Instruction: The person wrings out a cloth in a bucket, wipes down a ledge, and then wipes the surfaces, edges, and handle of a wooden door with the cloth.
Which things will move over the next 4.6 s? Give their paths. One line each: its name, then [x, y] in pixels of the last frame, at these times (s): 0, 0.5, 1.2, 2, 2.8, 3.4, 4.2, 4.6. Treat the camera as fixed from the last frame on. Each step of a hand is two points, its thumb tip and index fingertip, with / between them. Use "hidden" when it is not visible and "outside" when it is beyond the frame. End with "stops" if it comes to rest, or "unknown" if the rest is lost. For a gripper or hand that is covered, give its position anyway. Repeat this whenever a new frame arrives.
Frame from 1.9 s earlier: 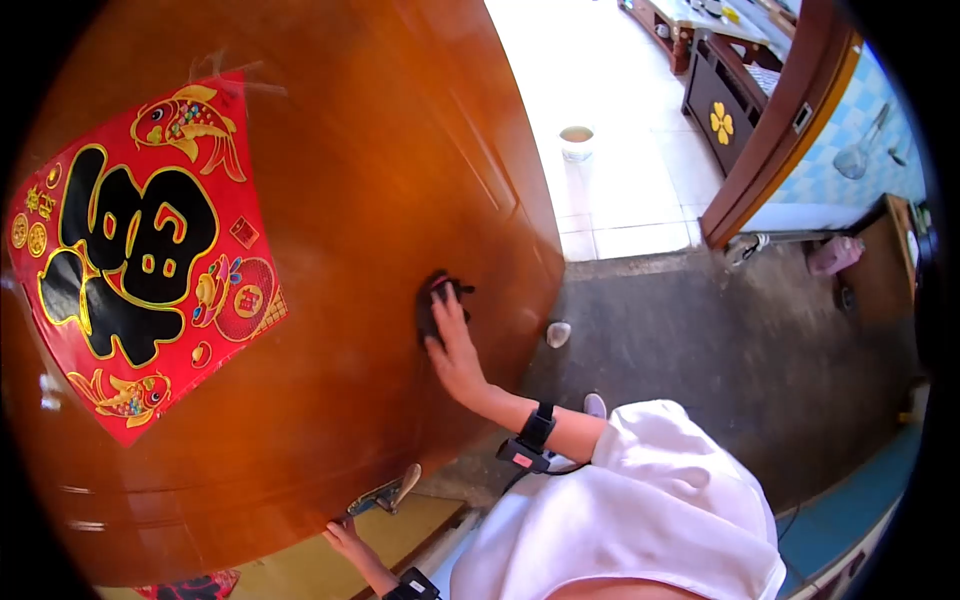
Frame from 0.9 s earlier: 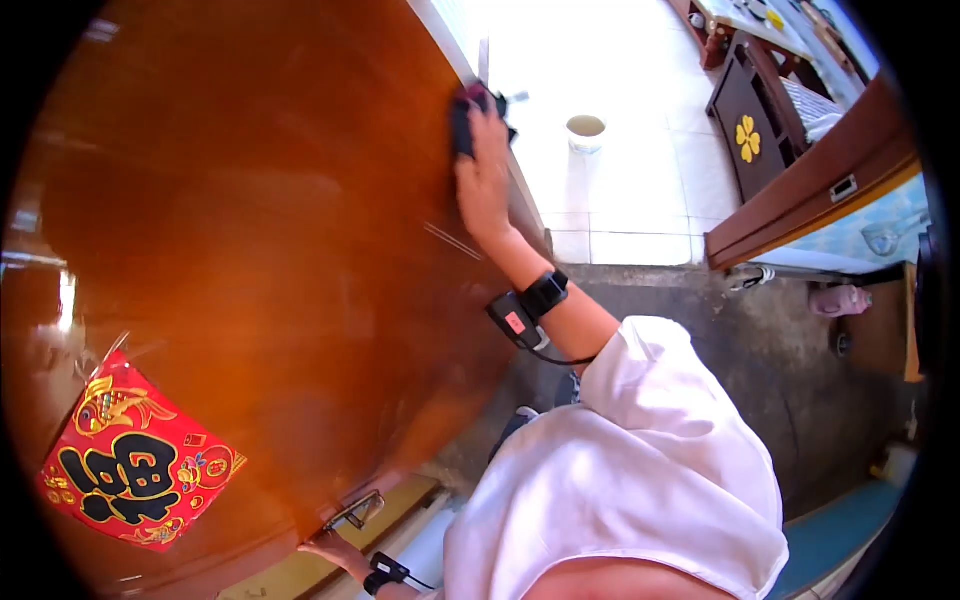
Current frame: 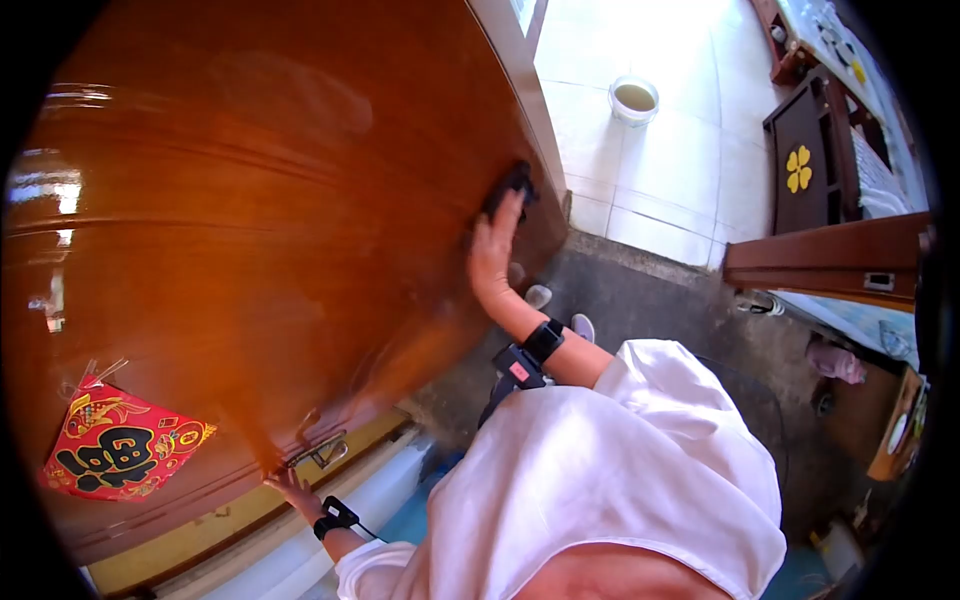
dark cleaning cloth: [510, 192] [515, 196] [410, 305] [373, 395] [368, 487] [296, 488] [321, 483] [401, 502]
glossy brown wooden door: [278, 307] [285, 314] [315, 334] [286, 356] [276, 368] stops
left hand: [263, 482]/[271, 470] [266, 483]/[272, 470] [271, 478]/[279, 463] [283, 458]/[275, 446] [368, 487]/[373, 476] [305, 501]/[303, 492] [328, 497]/[330, 485] [388, 511]/[386, 496]
right hand: [482, 222]/[507, 190] [498, 210]/[522, 183] [391, 326]/[420, 290] [370, 403]/[375, 384] [379, 485]/[372, 474] [458, 470]/[456, 460] [453, 472]/[450, 463] [403, 491]/[400, 477]

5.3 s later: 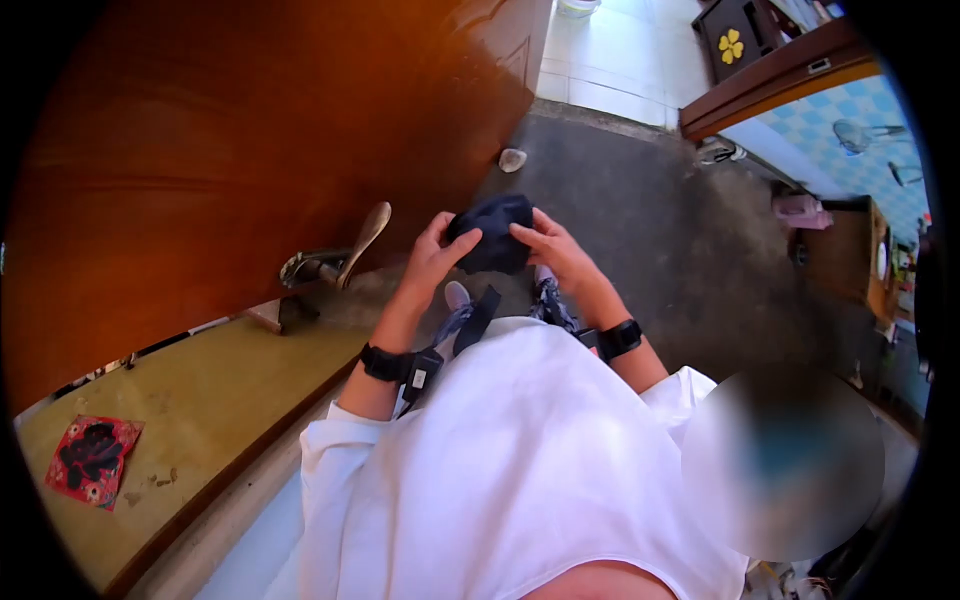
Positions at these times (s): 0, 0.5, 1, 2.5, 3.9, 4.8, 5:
dark cleaning cloth: [492, 234] [520, 238] [509, 239] [480, 222] [433, 201] [497, 193] [502, 240]
glossy brown wooden door: [262, 150] [262, 150] [262, 150] [262, 150] [196, 193] [196, 171] [159, 211]
left hand: [472, 233]/[471, 225] [475, 227]/[484, 218] [464, 249]/[452, 224] [479, 216]/[467, 210] [276, 273]/[289, 261] [334, 305]/[341, 298] [342, 316]/[348, 307]
right hand: [516, 224]/[507, 217] [542, 219]/[541, 202] [548, 231]/[565, 203] [507, 217]/[496, 217] [428, 209]/[428, 191] [499, 199]/[512, 182] [509, 245]/[522, 230]

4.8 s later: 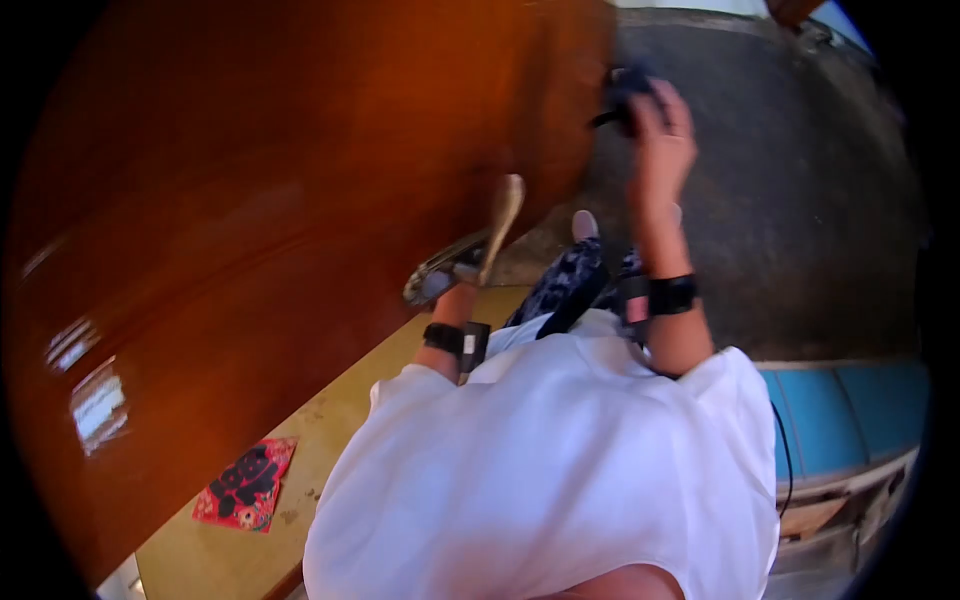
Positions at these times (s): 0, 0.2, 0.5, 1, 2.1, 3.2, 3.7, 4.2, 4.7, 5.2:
dark cleaning cloth: [631, 99] [647, 157] [652, 197] [271, 435] [597, 186] [553, 156] [563, 167] [528, 114] [525, 25] outside
glossy brown wooden door: [285, 187] [258, 242] [264, 228] [303, 118] [401, 9] [399, 41] [410, 19] [313, 9] [316, 32] [316, 23]
left hand: [480, 273]/[486, 264] [492, 282]/[495, 272] [487, 285]/[491, 273] [480, 284]/[480, 269] [528, 220]/[512, 208] [495, 264]/[480, 249] [480, 276]/[471, 255] [489, 263]/[479, 242] [490, 240]/[475, 238] [486, 247]/[481, 243]
right hand: [636, 105]/[643, 83] [657, 161]/[665, 141] [640, 208]/[656, 186] [357, 436]/[325, 453] [607, 190]/[602, 185] [550, 190]/[552, 159] [543, 184]/[556, 163] [518, 146]/[525, 116] [512, 30]/[521, 14] [517, 15]/outside

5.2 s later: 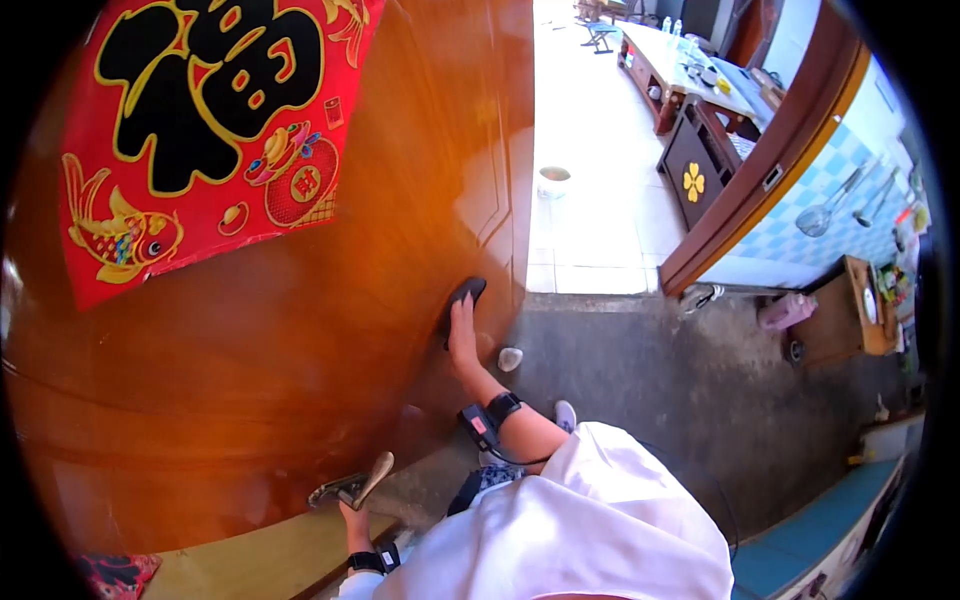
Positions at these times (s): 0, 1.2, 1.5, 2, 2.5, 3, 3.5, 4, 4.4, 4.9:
dark cleaning cloth: [462, 306] [497, 224] [524, 140] [527, 146] [526, 163] [520, 174] [507, 211] [513, 218] [522, 145] [512, 138]
glossy brown wooden door: [307, 277] [364, 235] [367, 229] [345, 236] [365, 244] stops
left hand: [362, 489]/[359, 484] [363, 482]/[360, 480] [364, 490]/[359, 487] [373, 500]/[367, 498] [455, 503]/[433, 496] [451, 501]/[437, 495] [445, 486]/[432, 477] [468, 450]/[451, 444] [508, 429]/[489, 426] [507, 403]/[488, 399]
right hand: [444, 327]/[446, 307] [485, 227]/[497, 213] [515, 144]/[528, 136] [523, 146]/[531, 143] [513, 177]/[518, 161] [512, 182]/[518, 169] [499, 212]/[508, 208] [514, 196]/[511, 207] [518, 166]/[523, 142] [513, 165]/[508, 141]

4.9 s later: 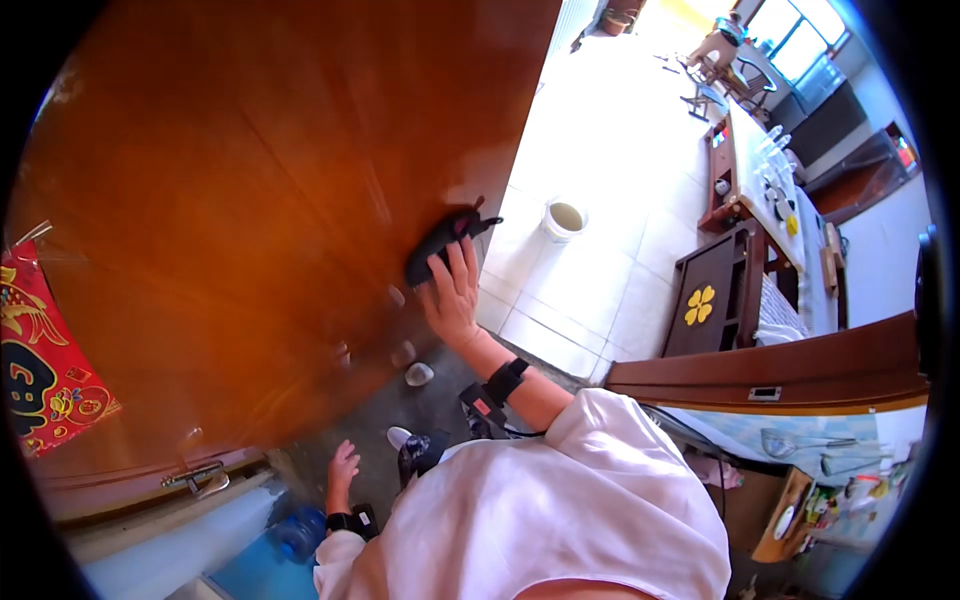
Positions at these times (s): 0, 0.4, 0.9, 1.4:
dark cleaning cloth: [447, 243] [455, 304] [426, 390] [410, 439]
left hand: [357, 457]/[346, 441] [387, 422]/[378, 401] [407, 395]/[411, 386] [419, 453]/[408, 437]
right hand: [430, 279]/[433, 251] [456, 309]/[451, 292] [439, 378]/[423, 378] [415, 423]/[409, 427]

